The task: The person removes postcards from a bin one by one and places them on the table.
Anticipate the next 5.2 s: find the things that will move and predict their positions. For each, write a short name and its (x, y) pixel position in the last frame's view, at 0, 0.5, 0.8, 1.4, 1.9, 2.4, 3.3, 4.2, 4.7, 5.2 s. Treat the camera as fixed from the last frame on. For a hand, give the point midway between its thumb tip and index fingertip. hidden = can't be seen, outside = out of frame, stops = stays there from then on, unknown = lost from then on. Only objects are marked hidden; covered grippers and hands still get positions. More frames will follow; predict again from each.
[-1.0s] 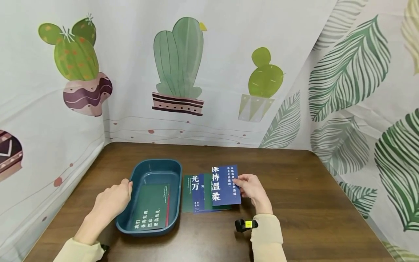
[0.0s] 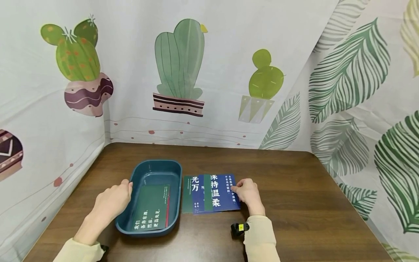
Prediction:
green postcard with three lines of bold white text: (151, 208) (151, 208) (151, 208) (151, 208) (151, 208) (151, 208) (150, 207) (145, 202) (147, 200) (157, 193)
right hand: (229, 187) (229, 188) (228, 188) (225, 182) (201, 175) (164, 176) (156, 185) (150, 190) (156, 190) (163, 182)

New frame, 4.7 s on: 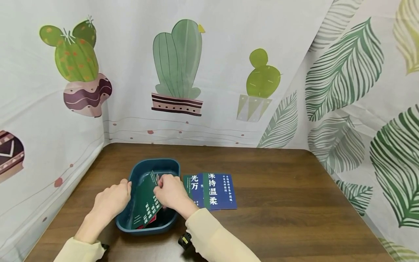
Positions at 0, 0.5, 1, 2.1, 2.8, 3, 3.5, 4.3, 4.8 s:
green postcard with three lines of bold white text: (147, 199) (157, 192) (191, 177) (232, 186) (231, 190) stops
right hand: (155, 189) (162, 181) (195, 172) (236, 181) (236, 186) (235, 186) (234, 188) (230, 170) (187, 172)

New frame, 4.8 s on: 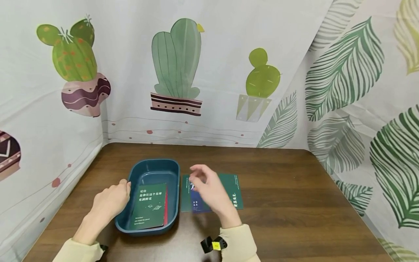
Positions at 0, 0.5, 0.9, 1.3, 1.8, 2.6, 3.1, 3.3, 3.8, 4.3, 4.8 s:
green postcard with small planet drawing: (149, 207) (149, 207) (149, 207) (149, 207) (144, 205) (146, 197) (156, 188) (161, 186) (198, 171) (233, 169) (239, 181)
right hand: (186, 173) (154, 190) (154, 182) (157, 181) (155, 182) (149, 188) (158, 188) (163, 186) (201, 172) (234, 170) (240, 179)

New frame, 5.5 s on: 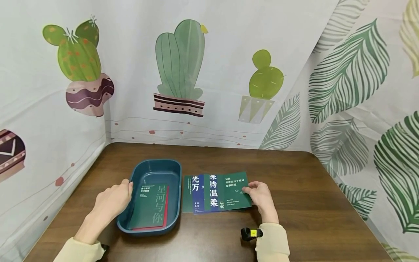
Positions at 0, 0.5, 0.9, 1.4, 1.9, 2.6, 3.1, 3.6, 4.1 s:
right hand: (240, 185) (243, 189) (245, 188) (243, 183) (230, 178) (210, 179) (192, 180) (163, 180) (156, 181)

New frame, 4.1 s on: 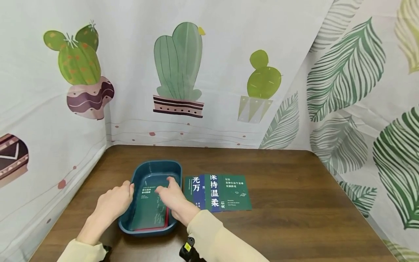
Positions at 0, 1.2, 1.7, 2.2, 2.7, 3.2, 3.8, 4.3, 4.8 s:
green postcard with large outlined characters: (151, 207) (146, 206) (146, 202) (149, 201) (157, 200) (171, 184) (221, 176) (244, 182) (244, 190)
right hand: (157, 182) (156, 185) (152, 189) (156, 192) (163, 185) (179, 180) (224, 173) (247, 178) (247, 184)

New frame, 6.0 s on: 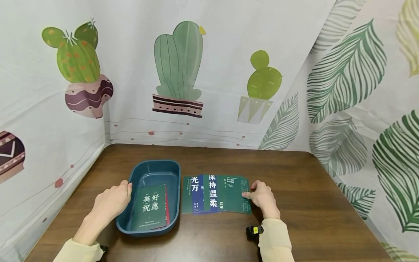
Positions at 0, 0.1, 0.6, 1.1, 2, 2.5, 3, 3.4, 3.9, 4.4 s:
green postcard with four large white characters: (151, 207) (151, 207) (151, 207) (151, 207) (151, 207) (148, 210) (146, 207) (144, 204) (145, 201) (153, 195)
right hand: (243, 191) (243, 191) (244, 190) (238, 179) (163, 182) (147, 187) unknown

